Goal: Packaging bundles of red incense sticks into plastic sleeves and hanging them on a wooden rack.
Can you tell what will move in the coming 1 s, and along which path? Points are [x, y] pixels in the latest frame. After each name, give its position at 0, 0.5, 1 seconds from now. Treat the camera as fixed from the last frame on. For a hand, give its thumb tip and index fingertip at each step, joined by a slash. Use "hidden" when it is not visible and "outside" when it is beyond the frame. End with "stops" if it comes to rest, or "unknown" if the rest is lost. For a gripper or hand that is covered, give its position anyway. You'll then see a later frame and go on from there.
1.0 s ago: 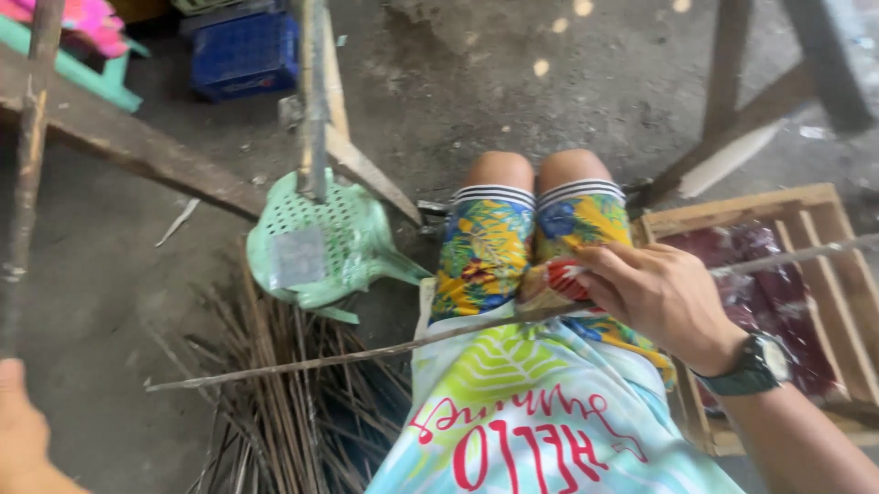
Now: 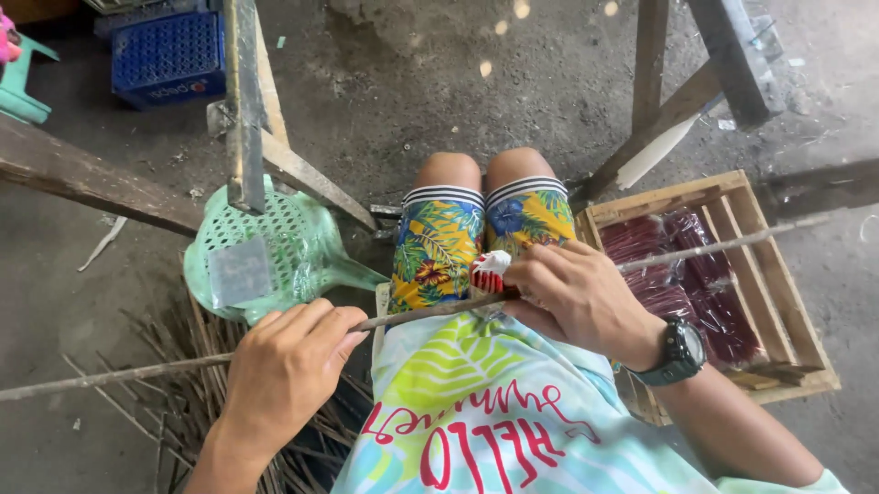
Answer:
long thin wooden rod: [426, 313] [282, 313] [235, 341]
bundle of red incense sticks: [490, 273] [503, 263] [454, 266]
left hand: [361, 339]/[359, 323] [3, 367]/[22, 336] outside
right hand: [504, 306]/[510, 281] [524, 290]/[530, 271] [485, 294]/[473, 271]

